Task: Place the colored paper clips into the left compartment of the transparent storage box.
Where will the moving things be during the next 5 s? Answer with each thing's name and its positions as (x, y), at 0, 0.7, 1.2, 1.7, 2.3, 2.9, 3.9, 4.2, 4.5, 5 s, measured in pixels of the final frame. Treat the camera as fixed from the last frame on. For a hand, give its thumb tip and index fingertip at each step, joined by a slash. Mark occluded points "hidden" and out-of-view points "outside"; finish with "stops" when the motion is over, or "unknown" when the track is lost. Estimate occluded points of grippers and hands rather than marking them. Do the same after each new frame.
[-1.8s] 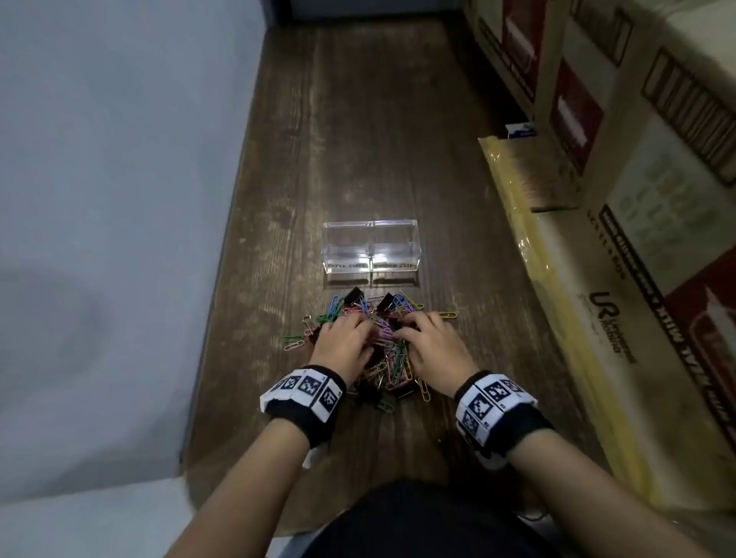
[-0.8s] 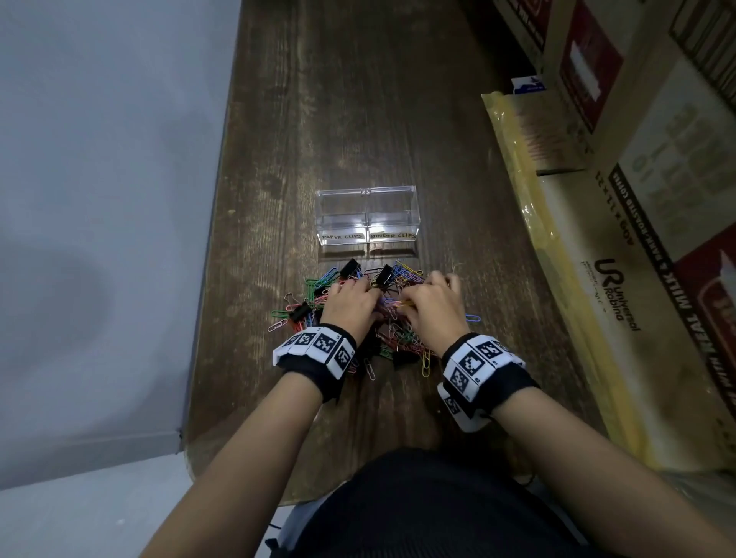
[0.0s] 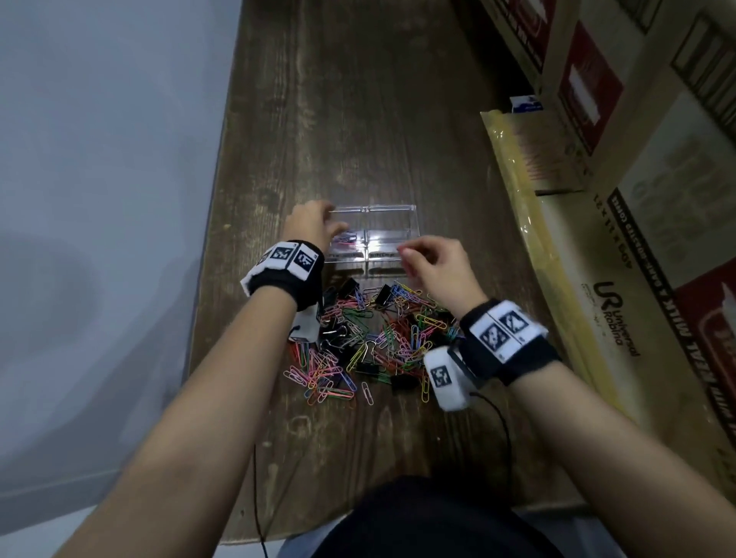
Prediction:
large black binder clip: (347, 288) (350, 287) (303, 281) (305, 285) (305, 285) hidden hidden hidden (291, 286) (284, 287)
large black binder clip: (384, 296) (384, 296) (443, 275) (454, 288) stops
bunch of colored paper clips: hidden hidden hidden hidden (388, 317) (419, 272) (341, 240) stops
left hand: (347, 223)/(333, 207) (347, 292)/(357, 269) (312, 286)/(307, 268) (388, 334)/(367, 294) (378, 327)/(370, 300) (358, 268)/(358, 258) (315, 276)/(319, 262) (338, 284)/(326, 263) (279, 287)/(293, 279) (322, 294)/(317, 285)
right hand: (404, 250)/(397, 248) (383, 277)/(376, 276) (434, 276)/(437, 267) (396, 299)/(388, 288) (395, 320)/(386, 304) (414, 285)/(415, 274) (359, 217)/(348, 211) (390, 296)/(377, 291) (368, 298)/(352, 292) (397, 317)/(354, 307)

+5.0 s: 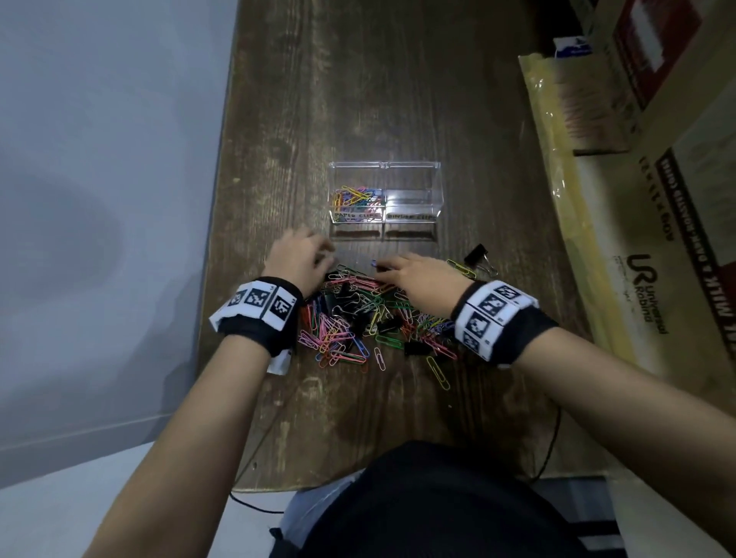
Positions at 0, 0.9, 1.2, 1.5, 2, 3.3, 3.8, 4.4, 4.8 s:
black binder clip: hidden hidden hidden hidden hidden (311, 296) (282, 282) stops
small black binder clip: hidden hidden hidden hidden hidden hidden hidden (398, 292) (446, 242)
bunch of colored paper clips: hidden hidden (415, 280) (392, 183) (359, 195) hidden hidden hidden hidden
bunch of yellow and green paper clips: hidden hidden (389, 285) (393, 278) (368, 231) (357, 197) hidden hidden hidden
left hand: (335, 255)/(330, 246) (387, 295)/(383, 279) (383, 282)/(383, 274) (378, 273)/(381, 271) (354, 235)/(358, 235) (334, 303)/(317, 286) (291, 283)/(287, 269) (370, 279)/(365, 271) (345, 239)/(344, 233)
right hand: (413, 283)/(369, 270) (416, 288)/(402, 278) (414, 274)/(411, 268) (382, 167)/(384, 160) (368, 141)/(357, 145) (415, 265)/(416, 250) (356, 300)/(359, 276) (399, 295)/(399, 288) (448, 246)/(446, 237)

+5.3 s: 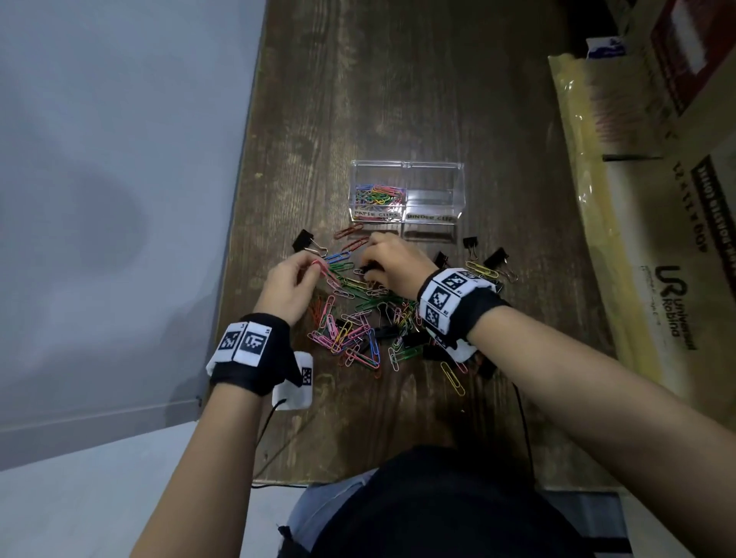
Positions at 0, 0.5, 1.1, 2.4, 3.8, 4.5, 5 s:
bunch of colored paper clips: hidden hidden (370, 287) (359, 138) (378, 199) stops
left hand: (316, 264)/(329, 267) (375, 259)/(353, 240) (355, 293)/(366, 273) (372, 146)/(370, 136) (355, 345)/(351, 323) (363, 318)/(360, 304) (352, 293)/(356, 291)
right hand: (365, 274)/(361, 263) (443, 238)/(440, 240) (400, 296)/(385, 280) (396, 306)/(381, 306) (378, 334)/(387, 318) (409, 332)/(414, 312) (377, 309)/(378, 298)

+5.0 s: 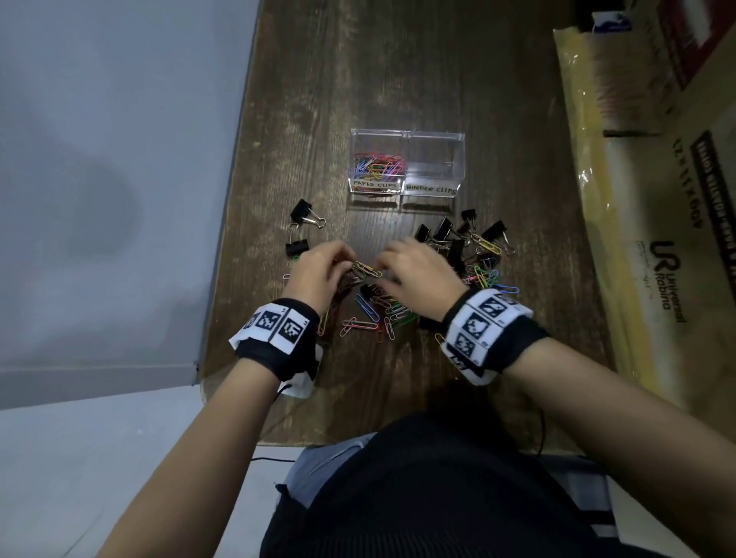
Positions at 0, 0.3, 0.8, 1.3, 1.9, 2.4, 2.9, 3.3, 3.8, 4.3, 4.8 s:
small black binder clip: (346, 276) (321, 249) hidden hidden (324, 232) stops
small black binder clip: hidden (330, 295) (330, 295) (331, 289) (346, 291) (424, 210) stops
bunch of green paper clips: hidden hidden hidden hidden hidden hidden hidden (385, 298) (387, 289) (393, 120) (373, 160)
bunch of red and yellow paper clips: hidden hidden hidden hidden hidden hidden hidden (351, 298) (361, 283) (353, 271) (371, 209)
left hand: (349, 261)/(354, 259) (316, 240)/(322, 237) (289, 226)/(306, 224) (278, 221)/(298, 221) (310, 271)/(306, 259) (352, 332)/(316, 273) (335, 337)/(323, 285) (353, 340)/(340, 262) (350, 298)/(353, 275) (341, 276)/(355, 264) (358, 211)/(373, 200)
right hand: (374, 277)/(375, 267) (369, 283)/(362, 276) (413, 246)/(409, 234) (330, 297)/(322, 276) (346, 290)/(328, 274) (368, 260)/(351, 247) (407, 319)/(389, 285) (381, 335)/(385, 260) (383, 294)/(379, 281) (381, 131)/(382, 119) (428, 141)/(420, 146)

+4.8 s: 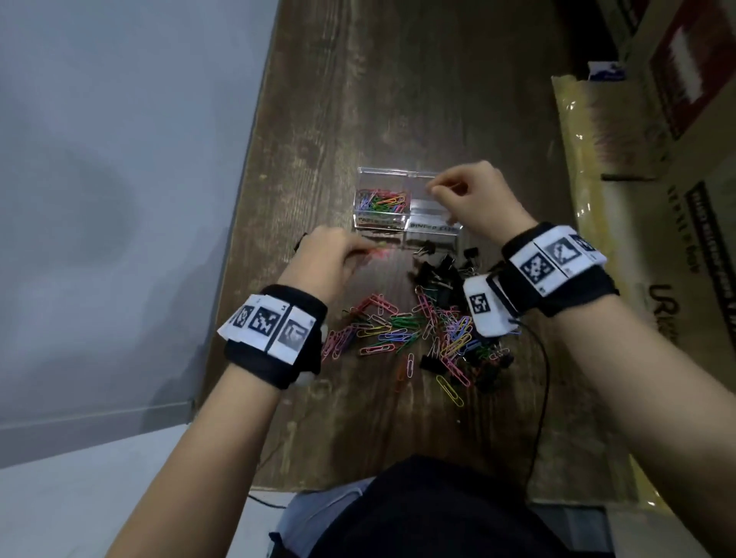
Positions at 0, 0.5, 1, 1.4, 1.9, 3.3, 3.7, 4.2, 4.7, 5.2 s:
bunch of red and yellow paper clips: (377, 250) (388, 202) (388, 202) hidden hidden hidden hidden hidden hidden hidden
bunch of colored paper clips: hidden hidden (370, 339) (368, 337) (368, 288) (384, 203) hidden hidden hidden hidden
bunch of colored paper clips: hidden hidden hidden (390, 335) (423, 302) (388, 203) hidden hidden hidden hidden
bunch of red paper clips: hidden hidden hidden hidden hidden hidden (390, 351) (378, 356) (382, 184) (397, 199)
bunch of blue and pink paper clips: hidden hidden hidden hidden hidden hidden (373, 350) (368, 344) (368, 321) (382, 189)
left hand: (364, 253)/(379, 242) (383, 191)/(387, 174) (371, 368)/(367, 314) (368, 359)/(362, 312) (362, 285)/(369, 279) (374, 364)/(367, 300) (373, 376)/(375, 331) (369, 347)/(359, 336) (360, 321)/(361, 317) (390, 186)/(376, 181)
right hand: (434, 185)/(426, 189) (425, 269)/(412, 266) (396, 339)/(384, 305) (389, 342)/(384, 312) (419, 309)/(417, 296) (393, 327)/(375, 322) (391, 375)/(396, 319) (407, 370)/(404, 364) (393, 185)/(396, 191) (454, 235)/(446, 239)

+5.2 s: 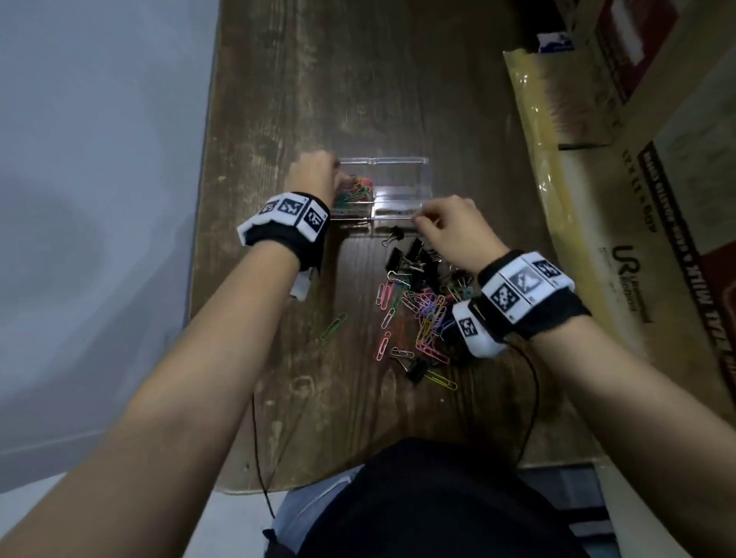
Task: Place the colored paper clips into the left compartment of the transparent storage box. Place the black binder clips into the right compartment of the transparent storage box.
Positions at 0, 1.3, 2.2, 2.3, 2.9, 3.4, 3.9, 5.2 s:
black binder clip: (417, 370) (334, 285) (335, 266) stops
small black binder clip: hidden hidden (435, 359) (434, 359) (354, 257) (352, 248) stops
black binder clip: hidden hidden hidden hidden (458, 313) (451, 311) hidden (329, 290)
bunch of blue and pink paper clips: (342, 179) (350, 195) hidden hidden hidden hidden hidden hidden
left hand: (350, 176)/(336, 172) (346, 290)/(340, 267) (437, 368)/(441, 339) (438, 369)/(442, 337) (359, 258)/(353, 242) (450, 335)/(451, 320) (400, 296)/(401, 299) (390, 303)/(397, 289)
right hand: (417, 218)/(410, 223) (452, 366)/(461, 343) (460, 345)/(460, 329) (456, 350)/(457, 335) (496, 311)/(503, 310) (486, 303)/(488, 303) (466, 299)/(477, 314) (449, 292)/(449, 305)

